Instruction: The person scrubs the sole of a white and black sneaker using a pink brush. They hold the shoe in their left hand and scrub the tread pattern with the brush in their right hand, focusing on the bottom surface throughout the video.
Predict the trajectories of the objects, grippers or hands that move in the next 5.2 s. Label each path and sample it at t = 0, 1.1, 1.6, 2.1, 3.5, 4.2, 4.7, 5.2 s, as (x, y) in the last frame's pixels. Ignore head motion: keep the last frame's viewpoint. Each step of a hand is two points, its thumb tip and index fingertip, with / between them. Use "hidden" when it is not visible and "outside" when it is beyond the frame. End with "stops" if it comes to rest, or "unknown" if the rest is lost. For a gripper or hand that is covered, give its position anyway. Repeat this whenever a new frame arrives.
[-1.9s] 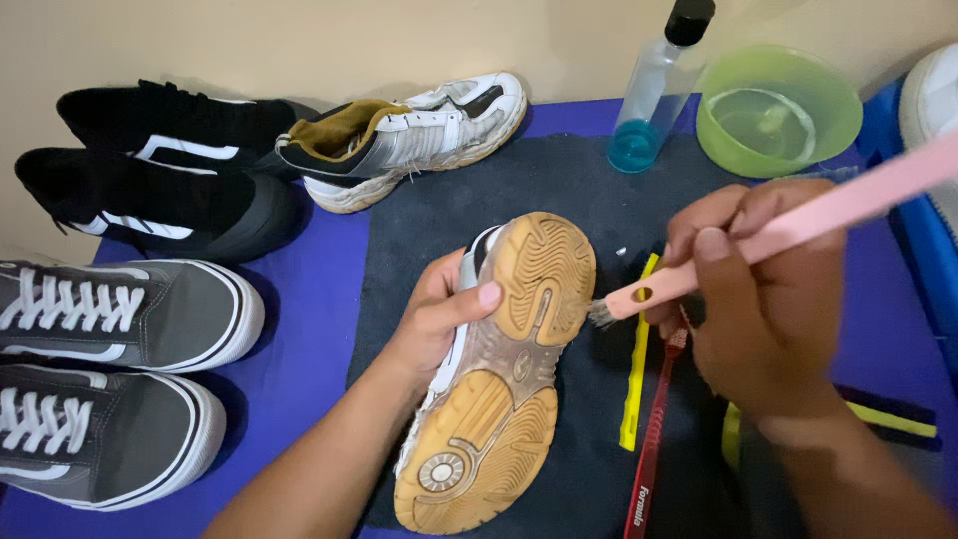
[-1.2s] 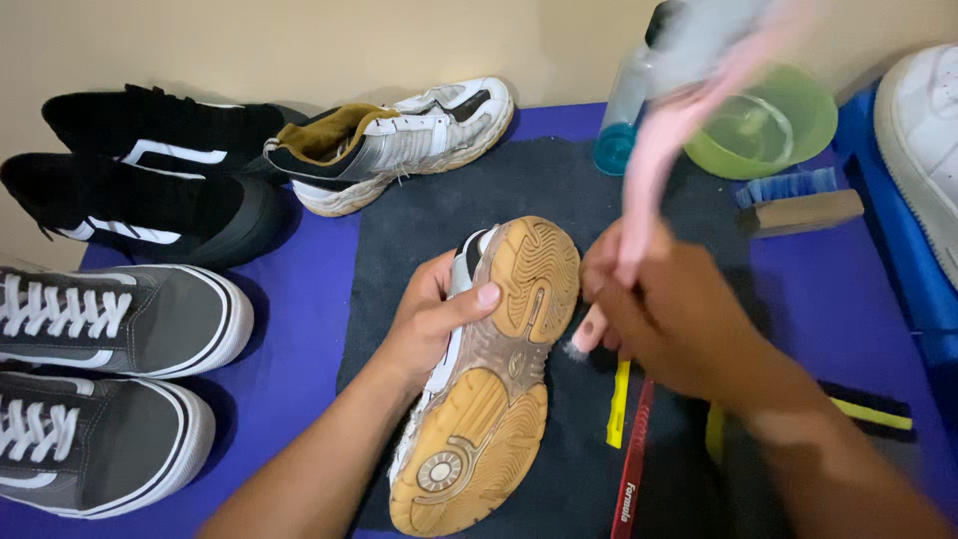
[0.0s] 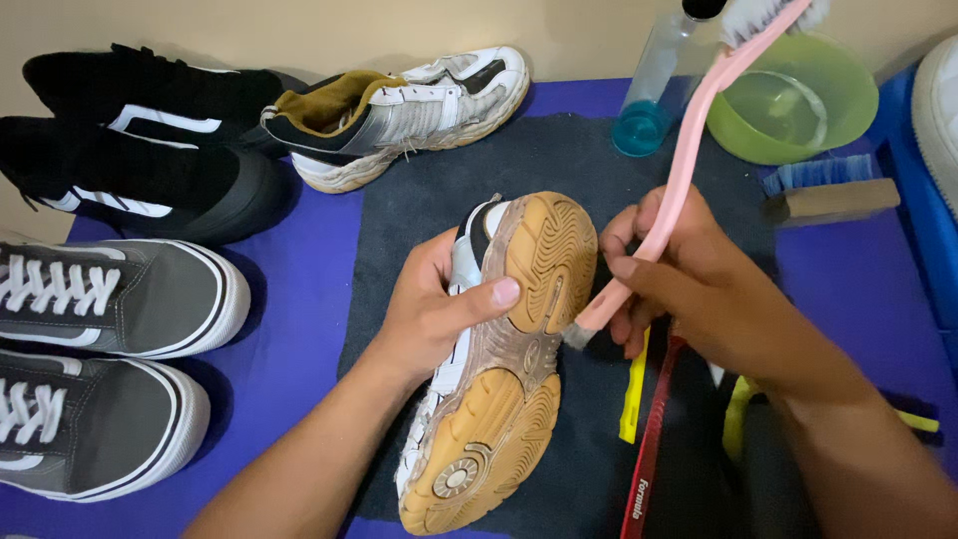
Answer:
long pink brush: (686, 157) (656, 146) (636, 151) (626, 146) (612, 149) (614, 152) stops
left hand: (515, 290)/(522, 256) (522, 297)/(525, 259) (529, 306)/(521, 269) (529, 301)/(527, 262) (537, 312)/(525, 274) stops
right hand: (611, 259)/(633, 235) (611, 256)/(606, 201) (607, 253)/(608, 156) (602, 251)/(603, 164) (597, 243)/(585, 202) (601, 248)/(586, 193) (596, 253)/(585, 198) (587, 261)/(584, 209)

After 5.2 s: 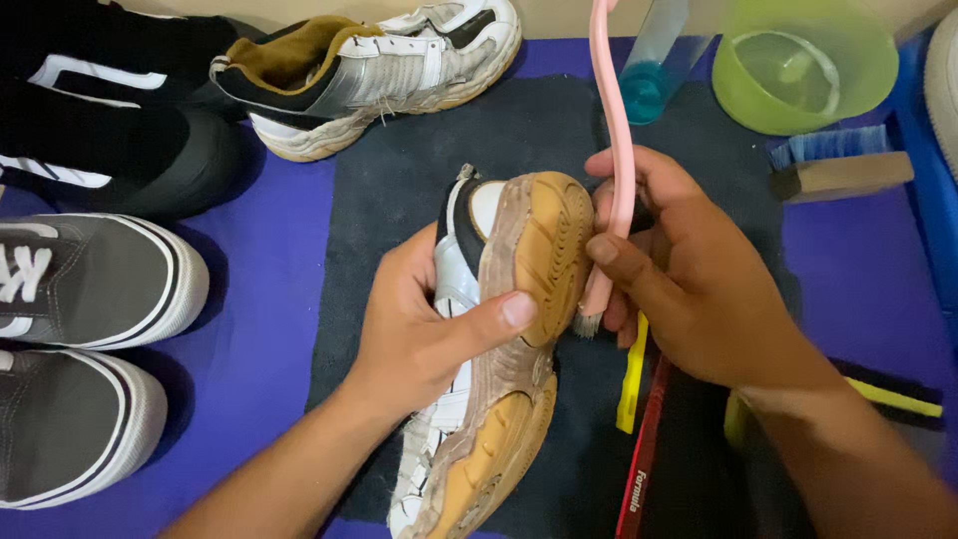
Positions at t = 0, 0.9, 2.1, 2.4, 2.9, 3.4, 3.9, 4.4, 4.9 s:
white and black sneaker with tan sole: (488, 355) (480, 352) (495, 352) (493, 349) (481, 337) (481, 337) (479, 340) (479, 341) (483, 346)
long pink brush: (615, 117) (631, 108) (667, 100) (750, 84) (891, 152) (860, 218) (730, 98) (729, 105) (687, 106)
left hand: (527, 300)/(521, 246) (524, 296)/(511, 230) (524, 297)/(521, 236) (496, 288)/(513, 236) (471, 257)/(495, 229) (481, 249)/(501, 231) (481, 249)/(503, 224) (480, 249)/(497, 231) (498, 265)/(507, 232)
right hand: (590, 239)/(585, 179) (601, 220)/(592, 157) (624, 227)/(625, 142) (708, 217)/(668, 132) (683, 227)/(740, 187) (653, 235)/(725, 223) (624, 252)/(646, 270) (619, 239)/(650, 234) (614, 245)/(588, 210)

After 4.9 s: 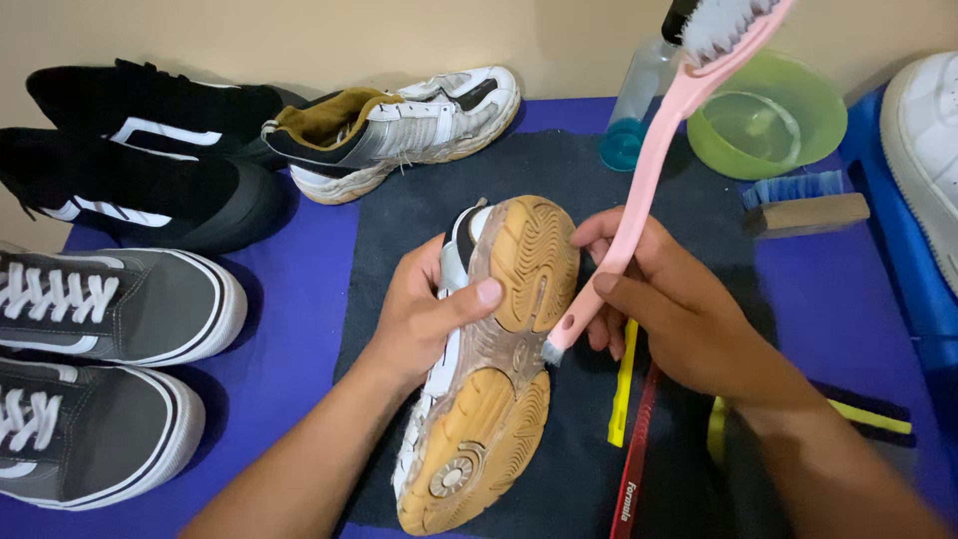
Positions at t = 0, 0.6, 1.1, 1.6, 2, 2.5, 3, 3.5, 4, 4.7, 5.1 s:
long pink brush: (653, 162) (717, 163) (716, 173) (665, 161) (645, 162) (620, 160) (665, 158) (707, 160) (682, 153) (613, 158) (759, 276)
left hand: (498, 290)/(507, 264) (504, 302)/(506, 265) (506, 307)/(512, 263) (509, 312)/(515, 269) (513, 315)/(516, 272) (535, 328)/(525, 277) (534, 318)/(518, 286) (494, 297)/(518, 261) (499, 294)/(517, 268) (461, 278)/(489, 262) (468, 277)/(489, 261)
right hand: (598, 275)/(576, 245) (638, 245)/(647, 227) (642, 254)/(666, 231) (609, 282)/(615, 220) (595, 282)/(598, 217) (588, 277)/(596, 225) (623, 240)/(613, 192) (626, 258)/(650, 209) (607, 268)/(617, 207) (594, 288)/(587, 181) (697, 361)/(732, 228)

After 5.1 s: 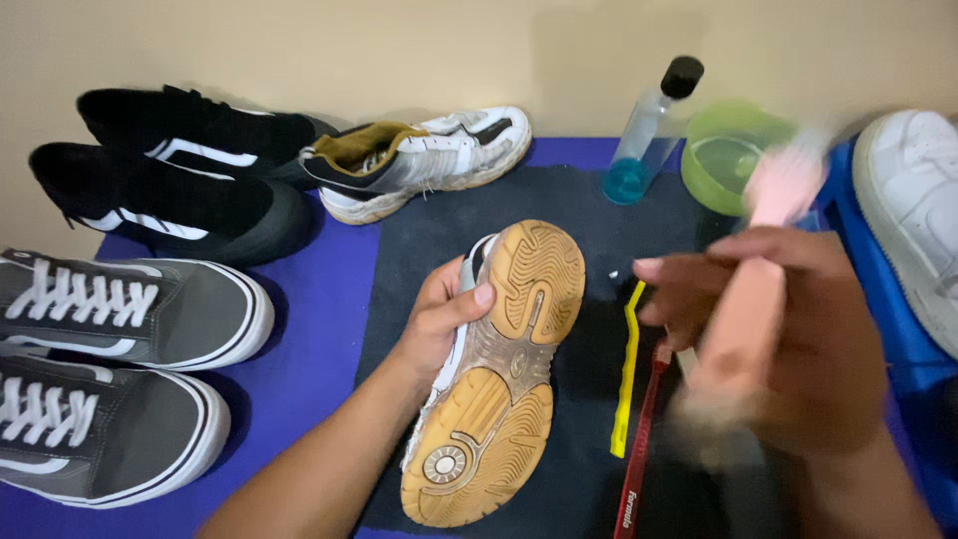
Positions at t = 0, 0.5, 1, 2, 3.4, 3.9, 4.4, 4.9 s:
white and black sneaker with tan sole: (491, 370) (478, 387) (487, 393) (476, 363) stops
long pink brush: (753, 299) (703, 316) (703, 338) (679, 306) (682, 321) (683, 314) (678, 292) (672, 318)
left hand: (491, 295)/(508, 281) (505, 299)/(515, 307) (536, 340)/(542, 272) (510, 286)/(517, 283) stops
right hand: (701, 372)/(729, 259) (684, 346)/(601, 279) (659, 348)/(592, 306) (629, 311)/(559, 295) (640, 322)/(579, 304) (632, 318)/(561, 305) (619, 304)/(557, 312) (609, 335)/(580, 302)

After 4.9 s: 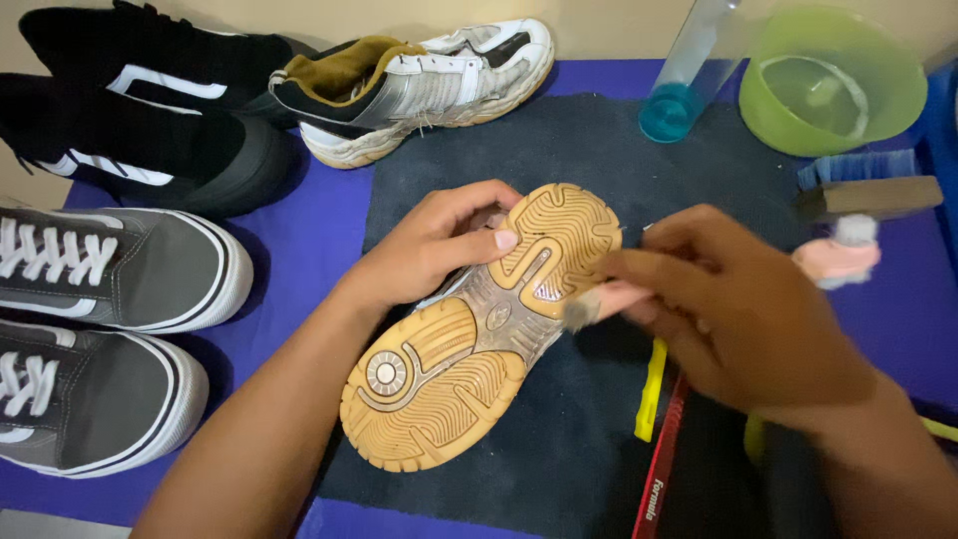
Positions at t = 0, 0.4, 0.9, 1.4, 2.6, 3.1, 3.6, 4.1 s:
long pink brush: (718, 281) (697, 290) (673, 293) (697, 352) (726, 322) (725, 291) (701, 241) (711, 227)
right hand: (635, 301)/(601, 260) (612, 307)/(561, 304) (584, 311)/(569, 301) (602, 391)/(615, 382) (612, 374)/(622, 347) (650, 298)/(618, 267) (610, 262)/(566, 265) (617, 251)/(568, 265)

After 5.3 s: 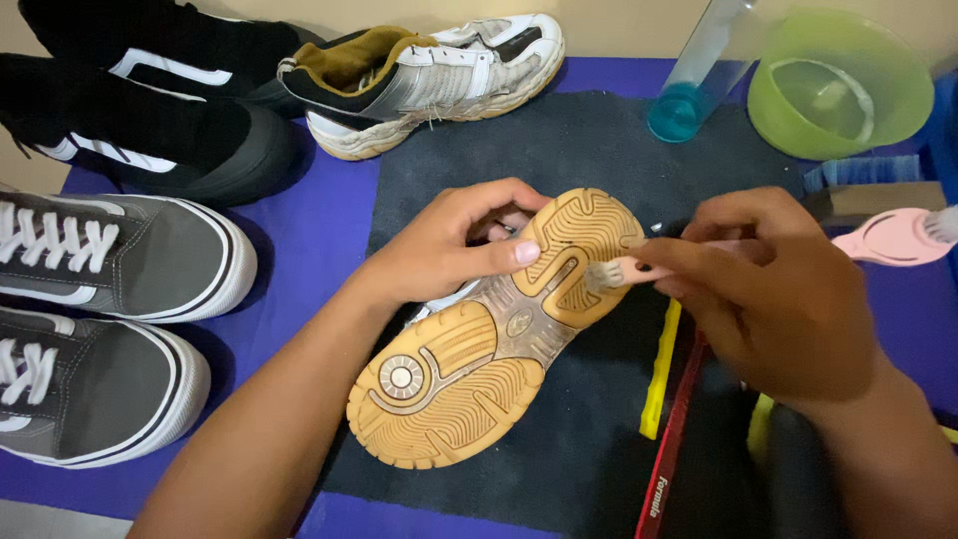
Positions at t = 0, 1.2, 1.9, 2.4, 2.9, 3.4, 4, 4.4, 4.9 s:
white and black sneaker with tan sole: (491, 328) (507, 341) (511, 345) (507, 342) (503, 348) (507, 349) (499, 342) stops
long pink brush: (771, 252) (819, 285) (854, 301) (909, 361) (937, 392) (814, 403) outside (700, 216) (697, 219)
left hand: (538, 251)/(557, 221) (566, 281)/(583, 227) (575, 287)/(590, 233) (564, 280)/(578, 225) (564, 277)/(580, 231) (569, 273)/(586, 233) (552, 262)/(568, 226) stops
right hand: (670, 271)/(640, 245) (628, 311)/(659, 322) (649, 344)/(661, 345) unknown

